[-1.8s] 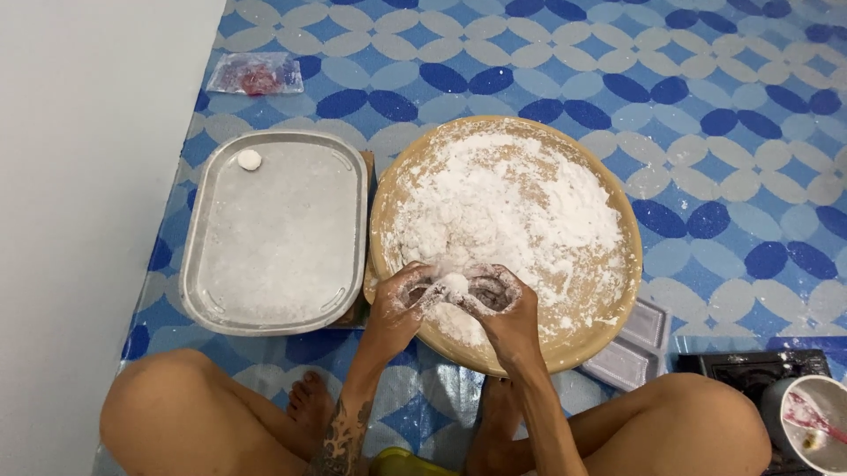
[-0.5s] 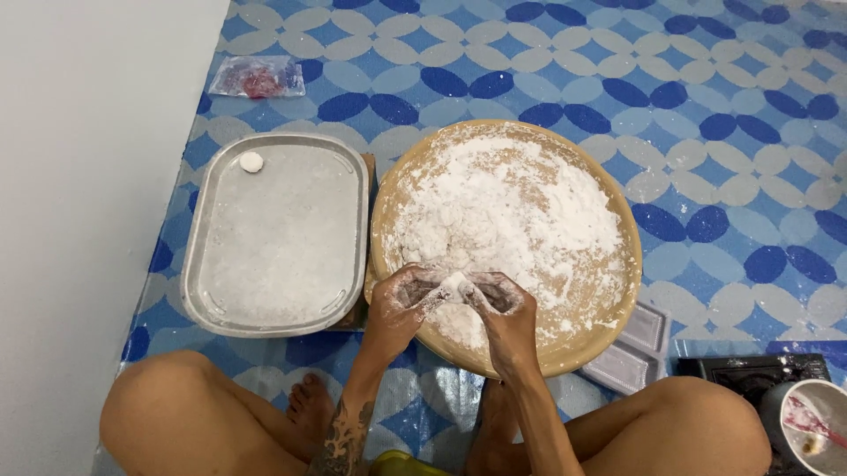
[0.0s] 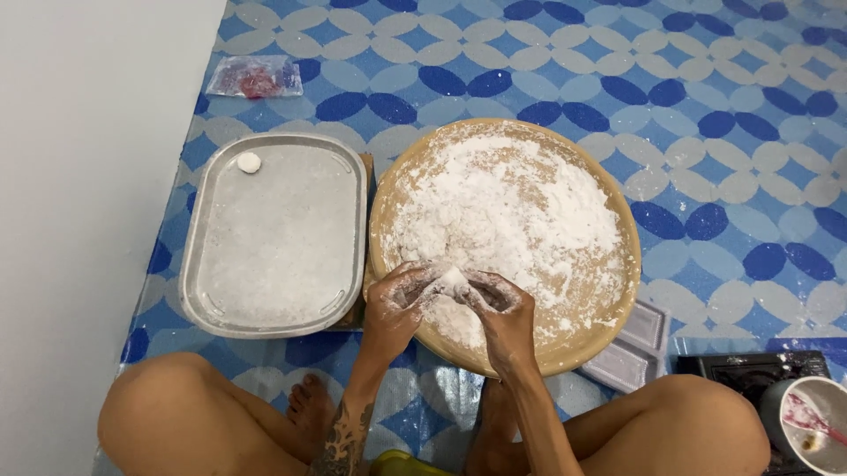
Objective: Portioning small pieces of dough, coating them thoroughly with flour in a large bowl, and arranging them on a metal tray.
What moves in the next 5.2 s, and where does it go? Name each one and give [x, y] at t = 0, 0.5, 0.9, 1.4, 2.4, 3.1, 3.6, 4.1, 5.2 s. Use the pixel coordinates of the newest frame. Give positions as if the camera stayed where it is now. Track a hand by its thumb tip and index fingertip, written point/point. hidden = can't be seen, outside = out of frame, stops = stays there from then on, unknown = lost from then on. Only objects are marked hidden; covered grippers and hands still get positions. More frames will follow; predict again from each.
small white dough ball: [451, 280] [451, 278] [446, 276] [448, 278] [453, 276] [450, 278] [449, 274] [444, 274] [412, 197]
left hand: [417, 301]/[422, 273] [428, 289]/[431, 271] [420, 291]/[423, 275] [431, 289]/[429, 274] [428, 293]/[426, 282] [434, 283]/[437, 269] [429, 287]/[427, 274] [424, 287]/[422, 270] [405, 210]/[404, 197]
right hand: [456, 289]/[468, 272] [459, 287]/[469, 275] [453, 287]/[460, 271] [453, 283]/[460, 270] [456, 285]/[471, 266] [453, 286]/[465, 271] [455, 285]/[470, 262] [459, 287]/[475, 270] [422, 209]/[433, 192]

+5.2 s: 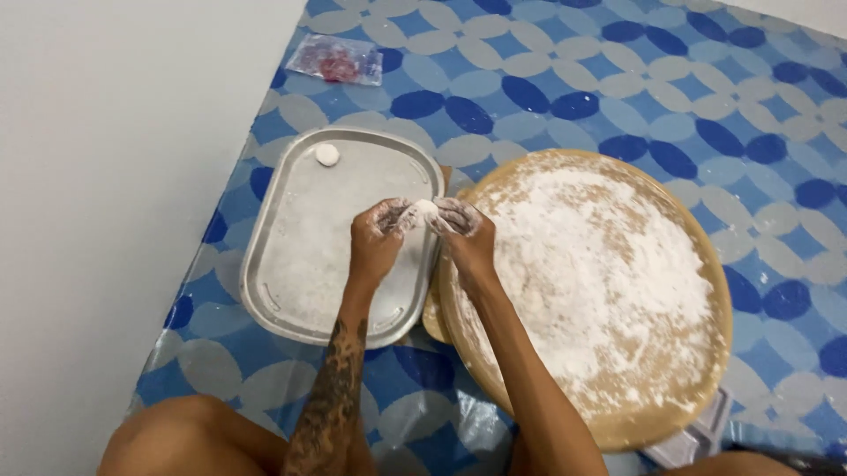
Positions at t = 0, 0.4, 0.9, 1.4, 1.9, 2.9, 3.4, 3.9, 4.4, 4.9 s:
small white dough ball: [327, 155] [327, 155] [381, 154] [265, 156] stops
small white dough ball: [423, 210] [412, 176] [407, 160] [354, 156] [293, 152] stops
left hand: [412, 218]/[411, 206] [378, 179]/[368, 151] [385, 164]/[375, 144] [399, 172]/[392, 151] [465, 270]/[472, 219] [483, 276]/[490, 221] stops
right hand: [429, 219]/[441, 201] [414, 175]/[422, 161] [407, 169]/[409, 154] [430, 196]/[428, 183] [528, 252]/[522, 219] [506, 236]/[507, 225] [520, 251]/[509, 215] [523, 241]/[522, 232] [543, 238]/[543, 226] [530, 240]/[528, 229]

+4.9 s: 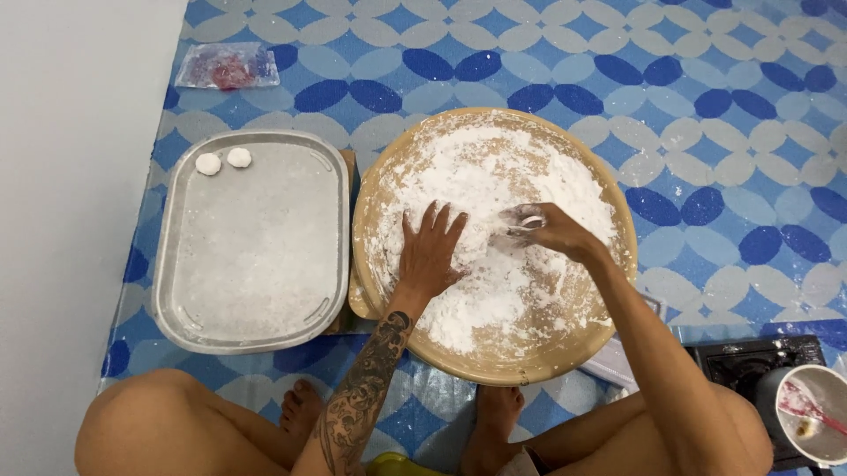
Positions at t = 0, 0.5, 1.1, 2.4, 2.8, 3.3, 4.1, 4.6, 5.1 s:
floured piece of dough: hidden hidden hidden [488, 266] [481, 277] [484, 294] [482, 284] [482, 284] [473, 287]
left hand: [458, 274]/[463, 219] [461, 274]/[464, 218] [461, 273]/[464, 217] [433, 280]/[411, 230] [436, 287]/[443, 259] [433, 289]/[441, 266] [430, 295]/[439, 266] stops
right hand: [505, 234]/[504, 221] [500, 239]/[506, 222] [530, 267]/[528, 253] [509, 282]/[497, 272] [482, 285]/[481, 268] [510, 311]/[485, 290] [500, 296]/[484, 279] [495, 305]/[485, 279] [493, 310]/[476, 284]

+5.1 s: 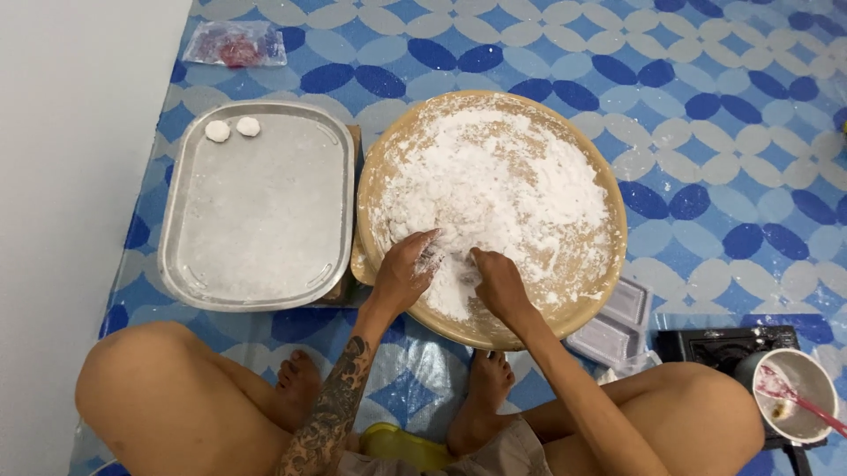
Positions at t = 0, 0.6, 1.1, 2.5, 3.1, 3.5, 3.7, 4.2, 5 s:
floured piece of dough: [470, 263] [471, 270] [469, 265] [459, 256] [463, 251] stops
left hand: [431, 261]/[441, 234] [429, 259]/[440, 230] [432, 264]/[442, 240] [435, 266]/[447, 248] [449, 258]/[452, 244] [440, 254]/[443, 240] [439, 248]/[446, 237] [442, 259]/[457, 237] [456, 258]/[452, 237]
right hand: [489, 286]/[473, 260] [492, 287]/[474, 266] [491, 279]/[473, 265] [465, 261]/[467, 250] [472, 251]/[478, 238] [470, 252]/[476, 234] [459, 259]/[468, 235] [467, 252]/[470, 235] [465, 255]/[468, 241]

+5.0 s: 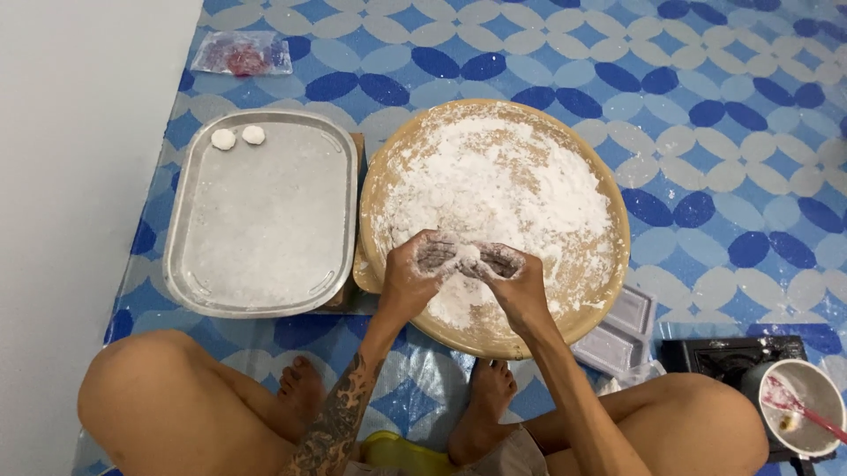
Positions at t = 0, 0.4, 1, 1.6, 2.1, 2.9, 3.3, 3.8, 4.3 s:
left hand: [458, 265]/[454, 245] [455, 258]/[454, 244] [449, 257]/[456, 245] [436, 255]/[444, 237] [442, 262]/[450, 245] [439, 249]/[443, 239] [449, 252]/[450, 246] [438, 257]/[442, 232] [438, 261]/[441, 224]
right hand: [466, 263]/[470, 249] [468, 253]/[471, 244] [464, 255]/[469, 245] [469, 254]/[474, 237] [472, 253]/[485, 229] [466, 254]/[475, 240] stops

